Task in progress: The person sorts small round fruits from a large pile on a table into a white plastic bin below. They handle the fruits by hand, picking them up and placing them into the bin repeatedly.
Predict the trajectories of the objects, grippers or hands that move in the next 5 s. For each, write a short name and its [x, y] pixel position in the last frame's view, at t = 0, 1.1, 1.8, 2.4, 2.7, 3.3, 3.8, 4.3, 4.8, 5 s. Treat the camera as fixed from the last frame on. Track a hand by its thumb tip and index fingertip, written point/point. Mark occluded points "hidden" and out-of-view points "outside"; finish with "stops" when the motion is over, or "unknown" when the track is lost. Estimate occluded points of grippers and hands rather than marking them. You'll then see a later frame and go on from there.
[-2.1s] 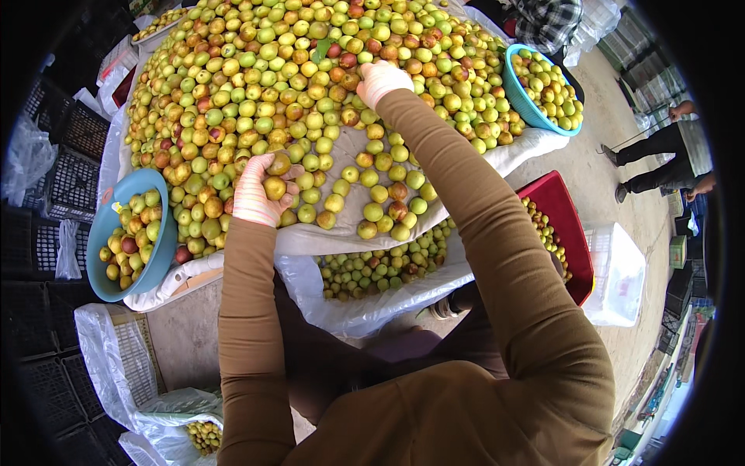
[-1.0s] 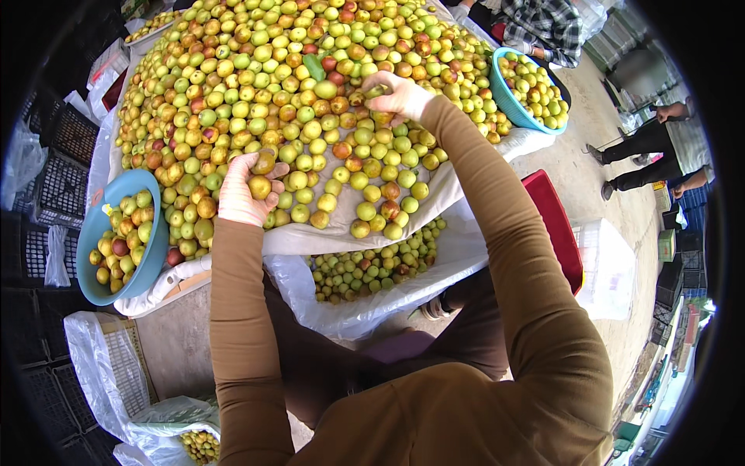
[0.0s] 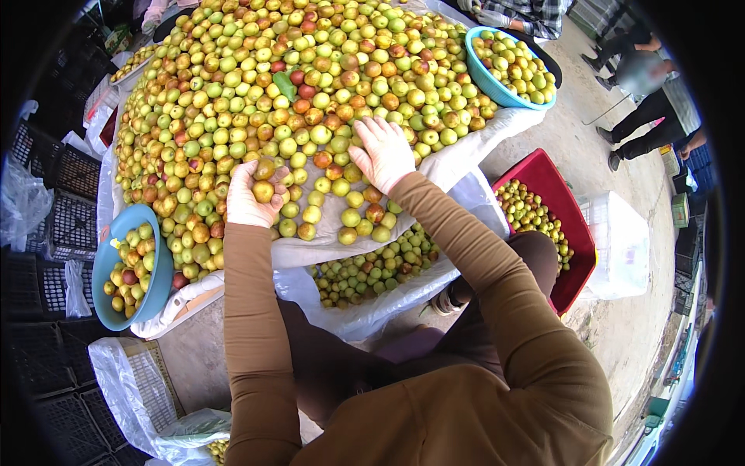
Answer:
handful of yellow-brown fruits: [263, 182] [270, 174] [262, 179] [256, 179] [259, 179] [254, 178] [254, 181] [256, 177] [245, 180] [241, 179]
left hand: [252, 159]/[267, 159] [260, 152]/[272, 155] [248, 154]/[262, 157] [246, 156]/[261, 155] [248, 155]/[260, 159] [243, 155]/[261, 155] [243, 159]/[261, 155] [247, 159]/[263, 156] [234, 161]/[253, 157] [229, 162]/[247, 157]
right hand: [352, 151]/[357, 122] [401, 170]/[408, 134] [343, 178]/[337, 149] [297, 230]/[299, 188] [366, 212]/[370, 169] [357, 139]/[372, 105] [315, 203]/[318, 165] [364, 237]/[358, 205] [307, 150]/[313, 115] [308, 170]/[315, 131]

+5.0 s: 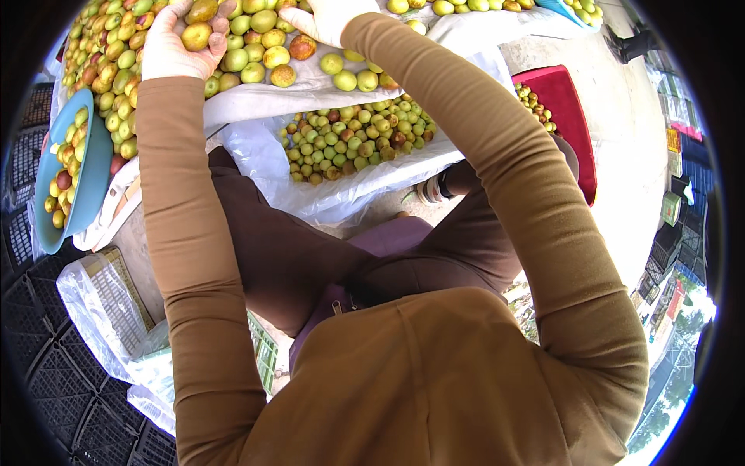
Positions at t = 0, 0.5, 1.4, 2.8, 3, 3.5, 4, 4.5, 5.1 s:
handful of yellow-brown fruits: [199, 26] [217, 19] [218, 23] [216, 127] [221, 117] [300, 102] [319, 65] [231, 70] [200, 69]
left hand: [184, 7]/[209, 1] outside outside [197, 96]/[239, 104] [204, 85]/[242, 92] [332, 87]/[331, 82] [344, 81]/[316, 50] [216, 27]/[240, 45] [180, 31]/[206, 45]
right hand: [288, 11]/outside [351, 68]/[336, 34] [363, 82]/[335, 53] [331, 117]/[335, 113] [330, 115]/[333, 111] [355, 108]/[342, 147] [307, 4]/[269, 38] outside [363, 67]/[363, 56]

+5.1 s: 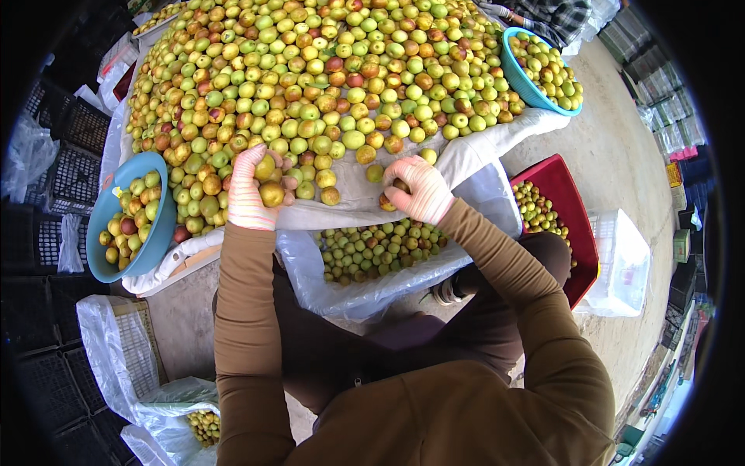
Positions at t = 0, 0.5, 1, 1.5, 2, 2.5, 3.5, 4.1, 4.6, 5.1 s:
handful of yellow-brown fruits: [269, 182] [259, 179] [264, 178] [270, 178] [269, 179] [247, 175] [296, 182] [196, 174] hidden hidden
round yellow-green fruit: hidden hidden [359, 142] [391, 153] [394, 221] hidden hidden hidden hidden hidden
left hand: [256, 146]/[273, 161] [244, 142]/[261, 157] [251, 141]/[268, 158] [259, 141]/[274, 158] [257, 140]/[274, 157] [228, 141]/[246, 155] [292, 140]/[303, 138] [165, 169]/[191, 148] [107, 227]/[118, 184] [234, 130]/[255, 130]
right hand: [389, 192]/[389, 182] [357, 163]/[345, 138] [367, 147]/[364, 115] [411, 135]/[375, 139] [395, 172]/[381, 194] [359, 189]/[355, 151] [321, 102]/[290, 125] [232, 122]/[225, 129] [295, 107]/[295, 109] [313, 124]/[308, 100]

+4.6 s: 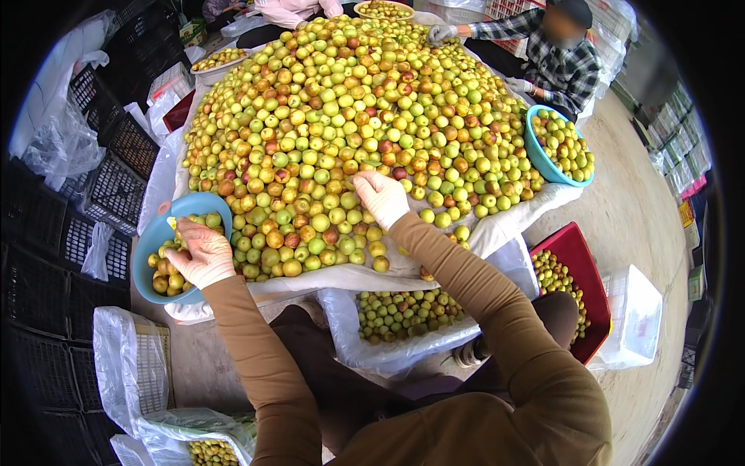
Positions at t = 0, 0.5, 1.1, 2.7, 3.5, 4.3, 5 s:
left hand: [163, 251]/[180, 215] [300, 194]/[318, 197] [311, 199]/[314, 197] [364, 233]/[359, 204] [359, 226]/[358, 201] [374, 227]/[371, 209] [363, 222]/[362, 199]
right hand: [354, 181]/[352, 182] [365, 197]/[360, 174] [429, 224]/[438, 196] [401, 344]/[387, 337] [452, 267]/[447, 246] [382, 309]/[380, 294] [400, 296]/[396, 294]

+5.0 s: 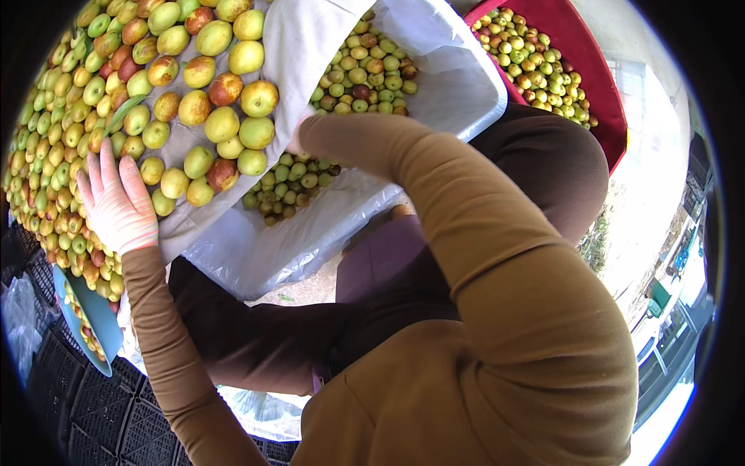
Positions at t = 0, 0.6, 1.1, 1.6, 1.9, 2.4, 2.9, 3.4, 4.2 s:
white plastic-lined bin: [343, 157] [343, 157] [331, 152] [325, 160] [327, 155] [327, 155] [327, 155] [327, 155] [342, 142]
small red-tinged green fruit: hidden hidden hidden hidden hidden hidden [377, 165] [399, 123] hidden
left hand: [127, 161]/[107, 140] [136, 156]/[110, 135] [146, 150]/[119, 128] [148, 163]/[137, 146] [154, 166]/[131, 136] [154, 169]/[132, 139] [147, 160]/[127, 134] stops
right hand: [293, 138]/[289, 137] [353, 108]/[349, 101] [396, 184]/[394, 156] [381, 188]/[384, 162] [312, 138]/[305, 124] [286, 150]/[298, 138] [376, 159]/[335, 167] [397, 143]/[376, 131] [406, 16]/[428, 36]

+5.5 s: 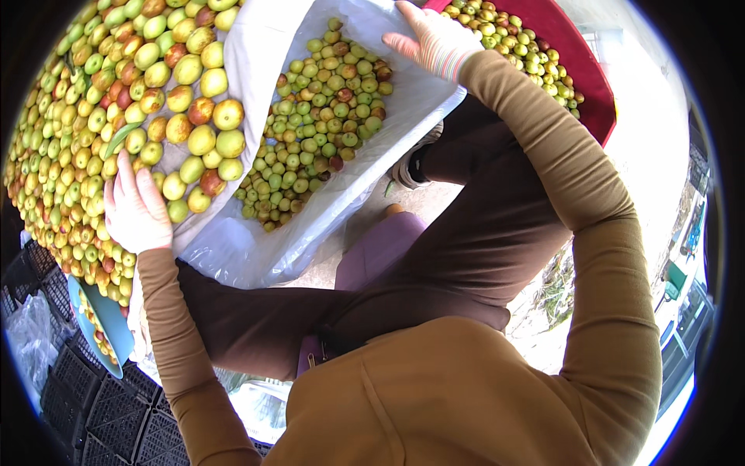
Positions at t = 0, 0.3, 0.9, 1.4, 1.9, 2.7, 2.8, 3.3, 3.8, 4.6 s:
left hand: [145, 172]/[125, 150] [149, 151]/[129, 134] [171, 143]/[139, 127] [165, 138]/[134, 125] [168, 142]/[136, 127] [162, 155]/[131, 137] [165, 156]/[132, 138] [161, 157]/[130, 137] [169, 148]/[135, 130] [169, 141]/[136, 125]
right hand: [392, 40]/[404, 7] [385, 28]/[377, 9] [355, 153]/[350, 147] [307, 92]/[324, 128] [384, 80]/[378, 72] [377, 78]/[387, 74] [378, 83]/[384, 78] [374, 80]/[379, 76] [378, 82]/[372, 71] [363, 95]/[364, 88]

